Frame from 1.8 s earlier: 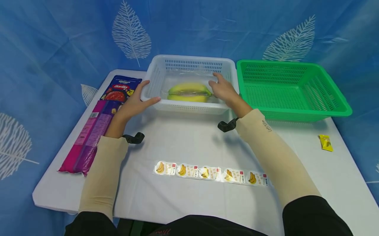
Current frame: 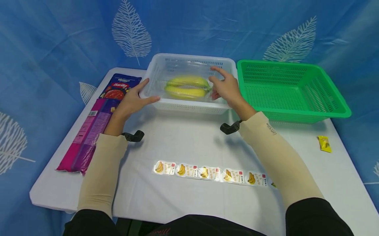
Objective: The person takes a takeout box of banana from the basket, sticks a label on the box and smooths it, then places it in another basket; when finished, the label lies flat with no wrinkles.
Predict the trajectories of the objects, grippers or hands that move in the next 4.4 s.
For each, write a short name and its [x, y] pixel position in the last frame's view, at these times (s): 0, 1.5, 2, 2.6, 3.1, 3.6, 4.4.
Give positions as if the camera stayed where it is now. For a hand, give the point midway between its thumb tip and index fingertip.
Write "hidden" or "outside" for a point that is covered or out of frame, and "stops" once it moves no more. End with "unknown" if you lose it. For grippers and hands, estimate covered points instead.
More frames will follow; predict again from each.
clear plastic box of bananas: [187, 83] [203, 90] [210, 98] [226, 126] [226, 139] [225, 142] [227, 138]
right hand: [211, 70] [238, 79] [247, 89] [267, 118] [265, 133] [261, 135] [262, 129]

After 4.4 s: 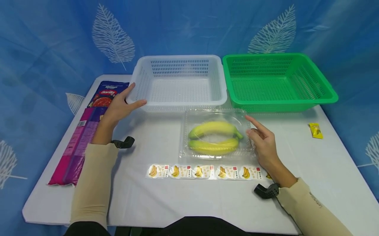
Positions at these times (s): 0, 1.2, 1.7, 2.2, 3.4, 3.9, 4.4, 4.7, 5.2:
banana sticker label: [159, 171] [159, 171] [159, 171] [159, 171] [159, 173] [157, 174] [155, 175] [154, 172] [144, 169]
left hand: [139, 90] [146, 131] [163, 163] [166, 171] [167, 171] [165, 172] [162, 170] [156, 168] [142, 166]

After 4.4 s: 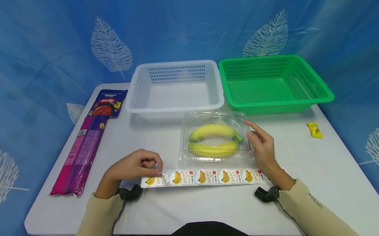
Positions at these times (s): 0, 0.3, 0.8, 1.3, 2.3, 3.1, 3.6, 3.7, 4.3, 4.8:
banana sticker label: [155, 180] [154, 177] [143, 174] [142, 172] [174, 150] [202, 137] [213, 131] stops
left hand: [161, 175] [155, 173] [140, 171] [138, 170] [172, 146] [211, 133] [221, 126] [222, 125] [223, 125] [216, 126]

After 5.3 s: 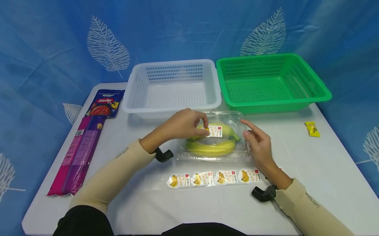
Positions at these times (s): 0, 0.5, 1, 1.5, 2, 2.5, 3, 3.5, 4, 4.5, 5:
clear plastic box of bananas: [212, 136] [212, 136] [212, 136] [212, 136] [212, 136] [212, 136] [212, 136] [212, 136] [215, 137] [218, 141] [224, 137]
banana sticker label: [211, 131] [213, 131] [211, 131] [211, 131] [211, 131] [211, 131] [211, 131] [211, 131] [213, 131] [217, 136] [221, 132]
left hand: [209, 133] [216, 134] [187, 121] [185, 123] [187, 125] [188, 125] [188, 125] [188, 125] [189, 126] [192, 129] [194, 124]
right hand: [245, 126] [245, 126] [245, 126] [245, 126] [246, 126] [258, 119] [286, 101] [296, 96] stops

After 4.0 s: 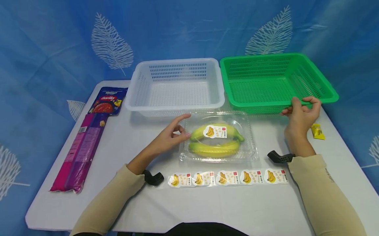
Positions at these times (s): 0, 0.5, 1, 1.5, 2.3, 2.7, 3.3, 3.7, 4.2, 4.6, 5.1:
clear plastic box of bananas: [217, 138] [221, 142] [226, 139] [238, 126] [249, 104] [254, 95] [262, 85] [265, 78] [269, 72] [267, 76] [266, 81]
banana sticker label: [215, 132] [219, 136] [224, 132] [236, 119] [246, 96] [251, 88] [257, 77] [261, 69] [265, 63] [266, 68] [266, 74]
left hand: [191, 125] [195, 129] [197, 124] [207, 110] [217, 89] [223, 81] [231, 70] [236, 62] [243, 56] [246, 58] [251, 62]

